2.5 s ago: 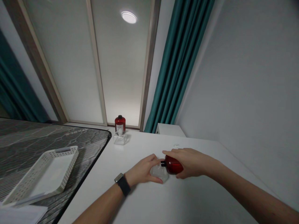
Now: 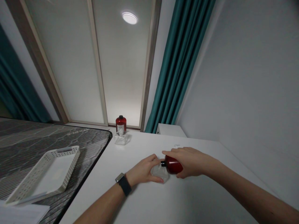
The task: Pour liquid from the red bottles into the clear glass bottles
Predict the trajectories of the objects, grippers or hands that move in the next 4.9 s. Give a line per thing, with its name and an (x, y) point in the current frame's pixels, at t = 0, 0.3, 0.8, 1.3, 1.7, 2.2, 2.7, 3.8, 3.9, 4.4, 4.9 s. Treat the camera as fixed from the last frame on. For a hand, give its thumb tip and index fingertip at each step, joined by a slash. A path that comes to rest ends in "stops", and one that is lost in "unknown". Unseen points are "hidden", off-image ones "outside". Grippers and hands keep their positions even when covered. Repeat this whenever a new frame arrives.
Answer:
dark red bottle: (174, 165) (174, 165) (175, 165) (176, 162) (177, 161) (177, 157) (166, 141) (160, 141) stops
square clear glass bottle: (160, 172) (160, 172) (159, 172) (159, 169) (160, 169) (159, 167) (158, 166) (160, 163) stops
left hand: (164, 185)/(166, 164) (164, 185)/(166, 163) (163, 182)/(166, 163) (161, 181)/(162, 162) (161, 181)/(163, 162) (160, 179)/(161, 161) (156, 176)/(157, 157) (157, 172)/(155, 159) (157, 171)/(156, 157) (155, 163)/(157, 155) (158, 171)/(159, 154)
right hand: (179, 177)/(163, 153) (179, 178)/(163, 154) (179, 179)/(165, 152) (173, 167)/(170, 148) (177, 159)/(178, 145) (178, 156)/(181, 144) (166, 143)/(171, 131) (163, 166)/(162, 152) (163, 169)/(162, 151) (166, 167)/(163, 151) (164, 170)/(162, 151)

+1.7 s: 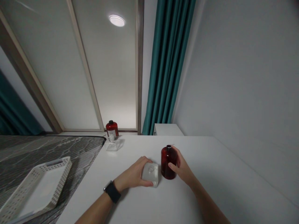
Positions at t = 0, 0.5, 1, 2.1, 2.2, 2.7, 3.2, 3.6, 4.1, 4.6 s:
dark red bottle: (169, 163) (169, 159) (157, 144) (152, 144) stops
square clear glass bottle: (150, 174) (149, 173) (149, 172) (150, 168) (151, 168) (150, 167) (151, 167) stops
left hand: (153, 187)/(154, 167) (151, 186)/(152, 165) (146, 183)/(148, 162) (148, 178)/(146, 163) (148, 177)/(147, 162) (145, 169)/(147, 160) (149, 176)/(150, 158) (147, 173)/(150, 158) stops
right hand: (168, 162)/(170, 146) (170, 158)/(173, 144) (157, 145)/(163, 132) (155, 170)/(153, 155) (155, 174)/(153, 155) (158, 171)/(154, 155) (156, 174)/(154, 155) (162, 162)/(158, 154) (175, 154)/(175, 145) (176, 154)/(175, 146)

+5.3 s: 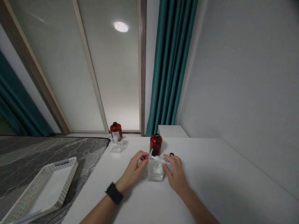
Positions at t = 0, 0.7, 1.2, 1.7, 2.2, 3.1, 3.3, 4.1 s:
white pump dispenser top: (158, 159) (157, 162) (156, 164) (166, 158) (160, 150) (158, 158) (157, 159) (156, 161)
left hand: (148, 159)/(150, 157) (151, 162)/(153, 157) (153, 165)/(157, 159) (154, 171)/(154, 156) (152, 175)/(153, 160) stops
right hand: (166, 164)/(163, 156) (162, 166)/(159, 157) (159, 169)/(156, 162) (166, 161)/(166, 156) (159, 151)/(162, 148) (157, 162)/(157, 156) (156, 163)/(156, 157) (156, 166)/(156, 163)

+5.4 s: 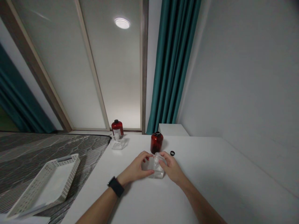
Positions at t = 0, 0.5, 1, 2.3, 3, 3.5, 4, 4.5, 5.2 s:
right hand: (157, 160)/(155, 157) (156, 161)/(155, 157) (155, 161)/(155, 156) (156, 165)/(156, 151) (158, 167)/(157, 148) (158, 167)/(156, 149) (155, 165)/(155, 149) stops

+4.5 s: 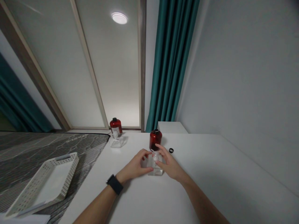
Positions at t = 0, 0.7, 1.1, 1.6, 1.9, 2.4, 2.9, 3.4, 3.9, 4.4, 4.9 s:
left hand: (152, 169)/(153, 156) (152, 169)/(151, 157) (153, 169)/(151, 156) (151, 163)/(150, 157) (152, 160)/(154, 154) (152, 158)/(153, 158) (151, 158)/(149, 157) (151, 159)/(148, 157) (150, 159)/(152, 155) (152, 159)/(151, 157) (149, 169)/(149, 157)
right hand: (155, 162)/(155, 145) (155, 162)/(154, 146) (154, 161)/(155, 145) (157, 164)/(155, 148) (155, 169)/(155, 149) (153, 172)/(153, 151) (151, 173)/(152, 154) (152, 172)/(152, 154) (152, 172)/(152, 154) (152, 173)/(151, 155) (154, 159)/(153, 149)

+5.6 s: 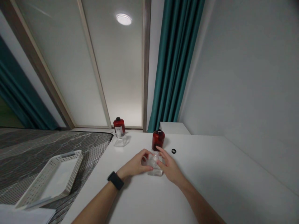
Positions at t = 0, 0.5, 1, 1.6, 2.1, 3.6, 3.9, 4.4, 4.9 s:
square clear glass bottle: (156, 166) (156, 164) (157, 165) (157, 164) (156, 163) (195, 158) (202, 160) (202, 155) (201, 139)
white pump dispenser top: (156, 157) (156, 156) (158, 156) (158, 156) (157, 156) (198, 152) (206, 154) (205, 149) (204, 134)
left hand: (153, 169)/(152, 157) (154, 169)/(150, 158) (152, 168)/(151, 157) (156, 171)/(154, 156) (153, 173)/(153, 157) (172, 181)/(177, 170) (190, 176)/(193, 166) (193, 168)/(193, 165) (191, 171)/(193, 166)
right hand: (156, 161)/(155, 147) (157, 160)/(156, 148) (160, 159)/(159, 149) (158, 171)/(158, 149) (158, 170)/(157, 150) (192, 161)/(196, 150) (199, 161)/(204, 152) (197, 157)/(204, 149) (199, 141)/(205, 134)

